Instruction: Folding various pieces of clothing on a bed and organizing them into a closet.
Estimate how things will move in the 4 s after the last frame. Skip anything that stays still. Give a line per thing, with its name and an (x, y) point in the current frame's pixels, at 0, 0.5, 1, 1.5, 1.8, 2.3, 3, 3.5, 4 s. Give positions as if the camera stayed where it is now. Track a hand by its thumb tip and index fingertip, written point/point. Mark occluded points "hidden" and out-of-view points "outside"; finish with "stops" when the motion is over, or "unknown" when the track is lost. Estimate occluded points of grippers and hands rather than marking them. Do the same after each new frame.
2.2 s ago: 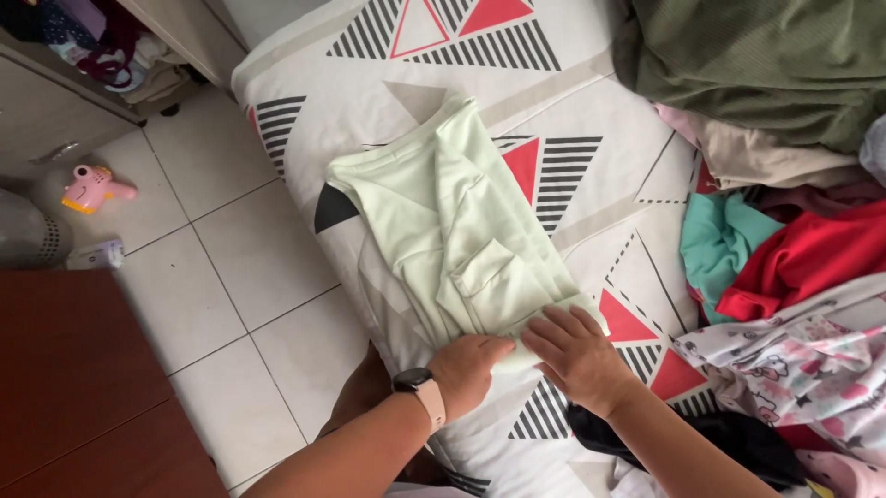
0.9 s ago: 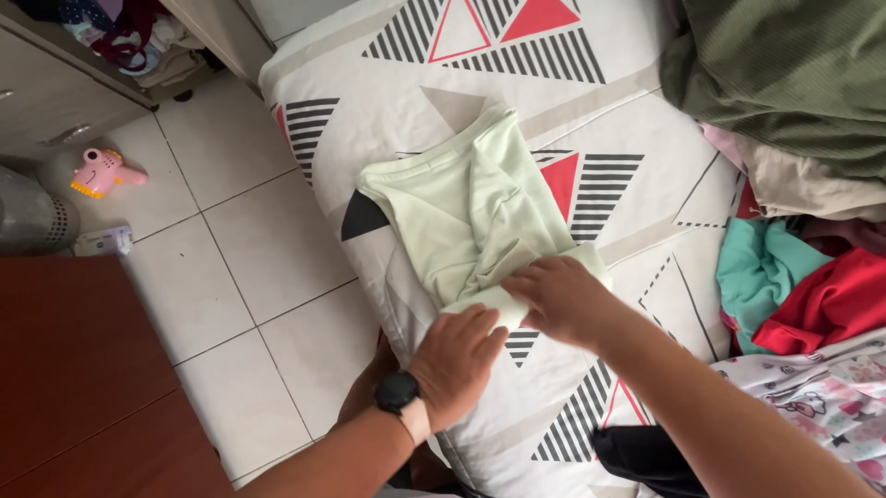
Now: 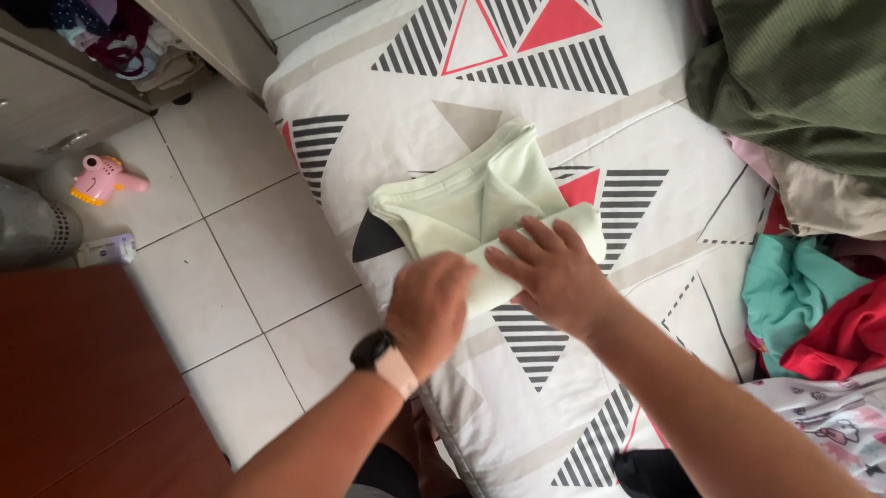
pale green shirt: (487, 221) (488, 206) (474, 187) (486, 192) (492, 238) (458, 319) outside outside hidden
left hand: (464, 296)/(472, 265) (467, 272)/(459, 232) (457, 254)/(449, 201) (449, 223)/(421, 176) (452, 244)/(439, 230) (394, 267)/(390, 253) outside unknown
right hand: (515, 298)/(489, 247) (504, 274)/(489, 237) (465, 237)/(451, 171) (495, 144)/(536, 123) (523, 187)/(541, 192) (557, 326)/(508, 249) unknown

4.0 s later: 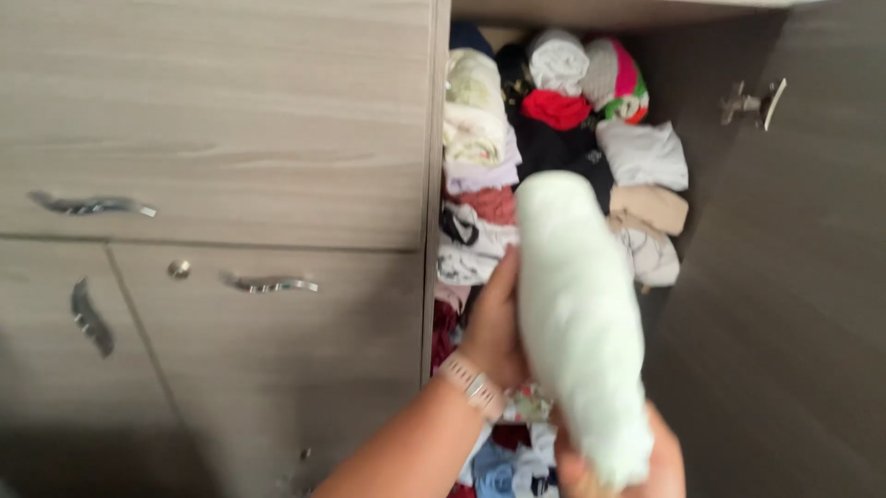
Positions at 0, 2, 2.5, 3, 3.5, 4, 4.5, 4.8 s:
right hand: (638, 476)/(601, 441) (479, 123)/(468, 112) (489, 158)/(493, 135) (624, 496)/(609, 464) outside unknown

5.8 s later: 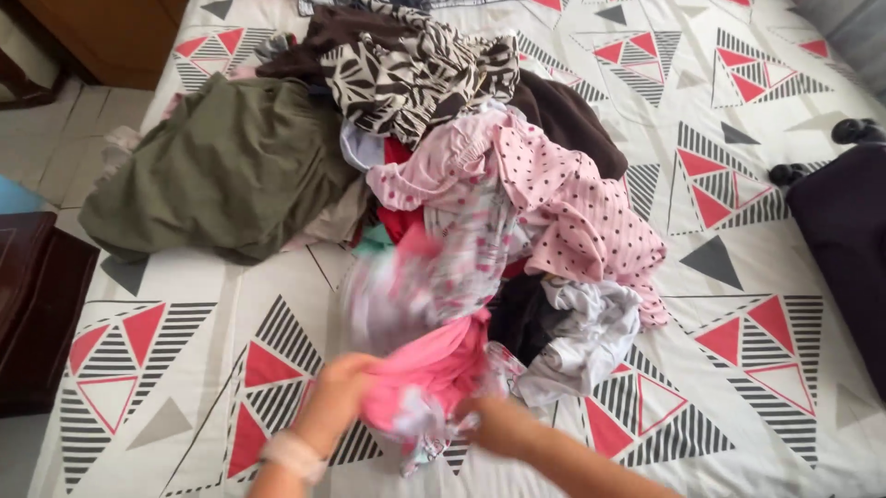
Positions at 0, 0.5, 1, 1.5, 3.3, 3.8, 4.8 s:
pink T-shirt with printed sleeves: (422, 371) (375, 356) (371, 406) (357, 413) (245, 340) (309, 347) (274, 409)
white cartoon-print pajama pants: (464, 242) (464, 242) (464, 242) (461, 279) (582, 288) stops
light pink garment with gathered cuffs: (443, 159) (443, 159) (443, 159) (492, 165) (535, 181) stops
left hand: (372, 380)/(385, 367) (177, 384)/(176, 368) (315, 401)/(292, 398) (337, 452)/(332, 444) outside outside/(138, 472) outside
right hand: (462, 436)/(456, 422) (619, 347)/(614, 341) (555, 253)/(553, 230) (484, 230)/(479, 217) (472, 241)/(468, 234) (510, 386)/(523, 378) (424, 472)/(424, 452)

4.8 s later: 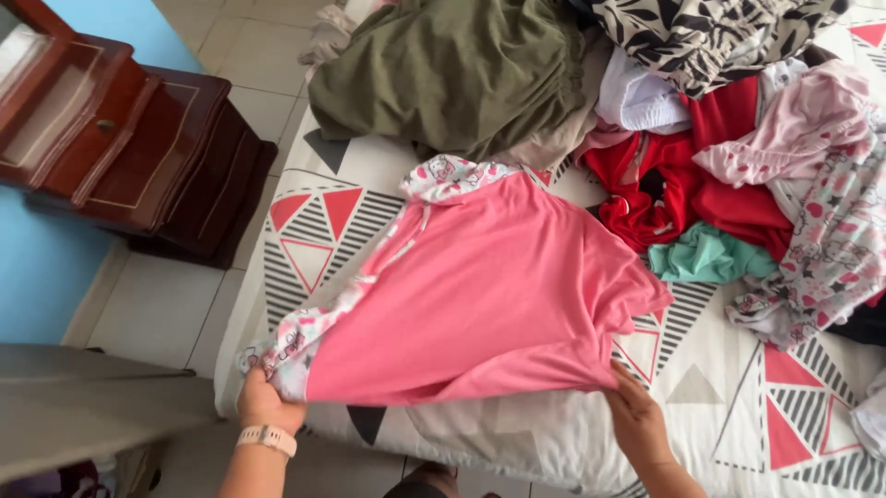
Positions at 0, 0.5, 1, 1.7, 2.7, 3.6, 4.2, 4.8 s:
pink T-shirt with printed sleeves: (478, 297) (501, 362) (666, 443) (533, 308) (527, 388) (546, 315) (544, 315) (553, 323)
left hand: (267, 359)/(278, 347) (249, 429)/(267, 407) (44, 433)/(108, 368) (371, 335)/(357, 341) (267, 490)/(258, 491) (338, 317)/(328, 308) (341, 330)/(335, 333) (345, 366)/(341, 340)
right hand: (605, 390)/(603, 373) (724, 457)/(710, 448) outside (684, 387)/(694, 394) outside (714, 408)/(722, 392) (713, 371)/(716, 358) (734, 388)/(740, 385)

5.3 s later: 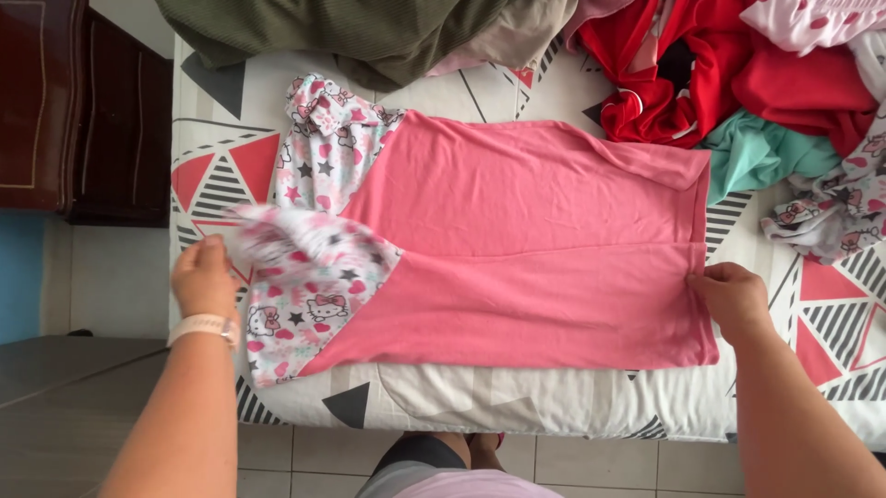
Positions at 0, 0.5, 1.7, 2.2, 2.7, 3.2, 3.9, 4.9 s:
pink T-shirt with printed sleeves: (491, 249) (493, 239) (475, 297) (454, 283) (480, 289) (501, 286) (503, 280) (506, 279)
left hand: (230, 246)/(237, 251) (237, 329)/(239, 328) (290, 436)/(289, 414) (277, 443)/(280, 420) (267, 439)/(271, 403) (271, 425)/(273, 411) (321, 231)/(314, 217) (220, 228)/(231, 219)
right hand: (692, 280)/(698, 281) (687, 342)/(693, 344) (375, 332)/(356, 318) (322, 239)/(301, 218) (409, 345)/(402, 347) (439, 383)/(420, 375) (512, 248)/(504, 231) (728, 177)/(729, 178)

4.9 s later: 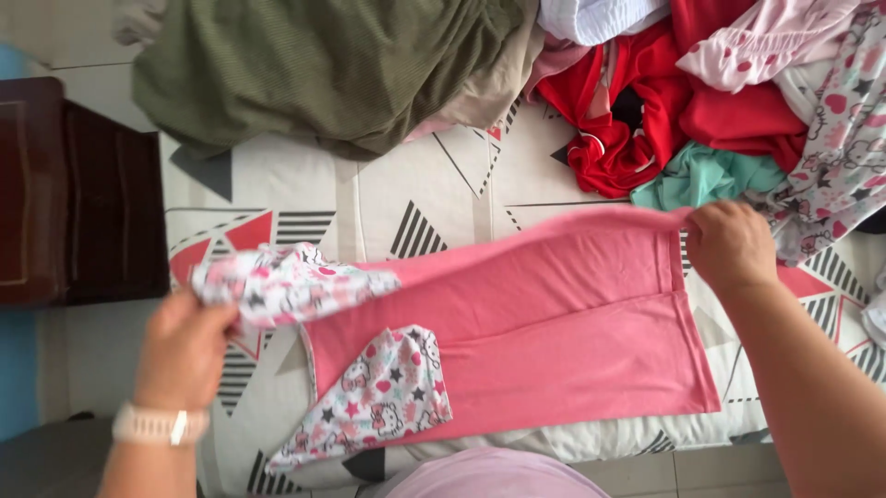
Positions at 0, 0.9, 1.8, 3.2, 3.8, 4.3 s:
pink T-shirt with printed sleeves: (498, 332) (494, 378) (513, 378) (499, 370) (494, 364) (515, 364)
left hand: (230, 302)/(239, 292) (310, 462)/(309, 449) (301, 324)/(307, 318) (406, 383)/(407, 375) (474, 413)/(428, 361) (451, 414)/(411, 372)
right hand: (693, 224)/(694, 224) (612, 358)/(605, 330) (466, 387)/(465, 376) (679, 357)/(674, 341) (667, 335)/(669, 340) (681, 335)/(681, 336)

